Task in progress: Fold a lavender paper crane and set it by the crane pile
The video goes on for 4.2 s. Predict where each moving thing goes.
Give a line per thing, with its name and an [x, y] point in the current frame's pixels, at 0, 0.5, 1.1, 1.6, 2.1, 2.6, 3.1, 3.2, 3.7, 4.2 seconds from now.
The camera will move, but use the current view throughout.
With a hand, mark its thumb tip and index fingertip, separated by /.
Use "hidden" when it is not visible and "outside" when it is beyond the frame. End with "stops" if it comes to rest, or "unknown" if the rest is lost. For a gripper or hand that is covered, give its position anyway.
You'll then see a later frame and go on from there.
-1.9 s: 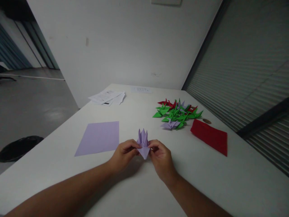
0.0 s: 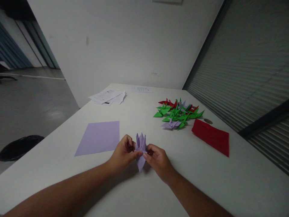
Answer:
lavender paper crane: [141, 151] [142, 150] [142, 152] [143, 152] [143, 150] [144, 148] [141, 147] [142, 145] [140, 143] [142, 146]
left hand: [142, 151]/[130, 146] [144, 152]/[133, 145] [143, 153]/[133, 146] [143, 152]/[133, 147] [142, 150]/[132, 144] [140, 150]/[133, 149] [142, 152]/[143, 149] [141, 153]/[143, 147] [141, 148]/[140, 145] [140, 149]/[136, 145]
right hand: [143, 153]/[145, 156] [143, 150]/[148, 155] [142, 153]/[147, 157] [144, 154]/[150, 158] [144, 150]/[149, 155] [145, 148]/[148, 153] [142, 156]/[143, 153] [143, 156]/[143, 152] [143, 158]/[140, 150] [145, 152]/[146, 151]

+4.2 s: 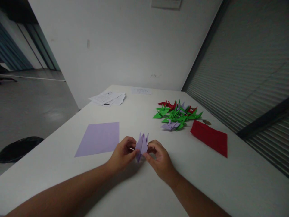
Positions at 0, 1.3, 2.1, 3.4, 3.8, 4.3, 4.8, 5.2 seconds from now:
lavender paper crane: [141, 146] [142, 149] [141, 150] [141, 151] [142, 152] [142, 151] [141, 153] [140, 155]
right hand: [144, 153]/[146, 152] [148, 151]/[144, 149] [145, 151]/[147, 150] [143, 151]/[143, 148] [144, 152]/[144, 155] [144, 150]/[144, 155] [143, 152]/[145, 159] [142, 154]/[145, 161]

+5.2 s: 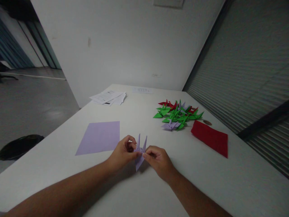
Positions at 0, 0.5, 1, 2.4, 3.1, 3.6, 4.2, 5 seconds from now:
lavender paper crane: [140, 154] [137, 159] [136, 163] stops
left hand: [142, 154]/[135, 146] [142, 153]/[134, 144] [142, 152]/[133, 144] [138, 147]/[133, 140] [135, 145]/[133, 139] [135, 146]/[134, 143] [134, 143]/[131, 142] [134, 143]/[130, 139]
right hand: [143, 154]/[145, 160] [141, 158]/[144, 163] [139, 161]/[143, 166] [140, 159]/[145, 165] [140, 161]/[145, 166] stops

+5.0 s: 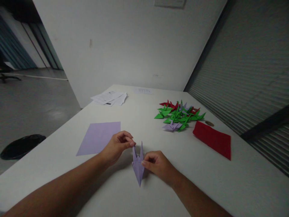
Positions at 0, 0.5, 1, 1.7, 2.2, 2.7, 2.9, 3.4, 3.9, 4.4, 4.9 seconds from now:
lavender paper crane: [138, 164] [141, 159] [142, 153] [143, 150] [143, 151] [144, 150] [144, 150] [144, 150] [145, 151] stops
left hand: [135, 144]/[131, 139] [141, 160]/[140, 148] [141, 152]/[137, 147] [140, 148]/[140, 148] [140, 148]/[141, 146] [140, 150]/[140, 145] [140, 150]/[140, 145] [142, 156]/[139, 147] [144, 158]/[140, 144] stops
right hand: [141, 163]/[146, 168] [142, 157]/[147, 164] [144, 152]/[147, 157] [147, 150]/[148, 153] [145, 153]/[145, 149] [146, 153]/[144, 147] [145, 154]/[144, 147] [146, 153]/[145, 147] [147, 152]/[149, 144] [146, 152]/[147, 145] [144, 156]/[146, 149]

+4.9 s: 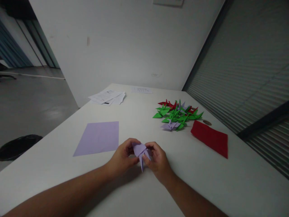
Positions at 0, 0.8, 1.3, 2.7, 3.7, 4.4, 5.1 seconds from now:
left hand: [142, 159]/[140, 146] [142, 160]/[139, 145] [143, 159]/[140, 145] [142, 158]/[140, 146] [139, 148]/[134, 141] [139, 150]/[136, 141] [138, 147]/[132, 139]

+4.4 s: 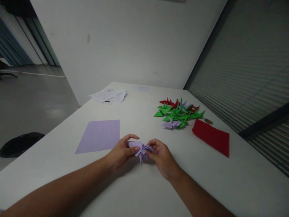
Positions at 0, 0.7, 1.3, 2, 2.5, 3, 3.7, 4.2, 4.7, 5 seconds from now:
lavender paper crane: [142, 149] [142, 150] [142, 149] [141, 150] [141, 150] [141, 152] [141, 151] [142, 150] [141, 145] [142, 143]
left hand: [141, 148]/[137, 139] [139, 145]/[133, 137] [140, 147]/[134, 138] [141, 147]/[134, 138] [139, 145]/[134, 138] [140, 148]/[134, 140] [137, 141]/[130, 139] [136, 140]/[130, 140] [132, 135]/[128, 138] [132, 137]/[130, 133]
right hand: [144, 151]/[148, 147] [147, 149]/[150, 145] [146, 149]/[150, 144] [142, 153]/[146, 154] [144, 153]/[144, 153] [143, 153]/[145, 153] [142, 154]/[141, 154] [145, 151]/[144, 153] [150, 144]/[150, 150] [152, 142]/[151, 147]

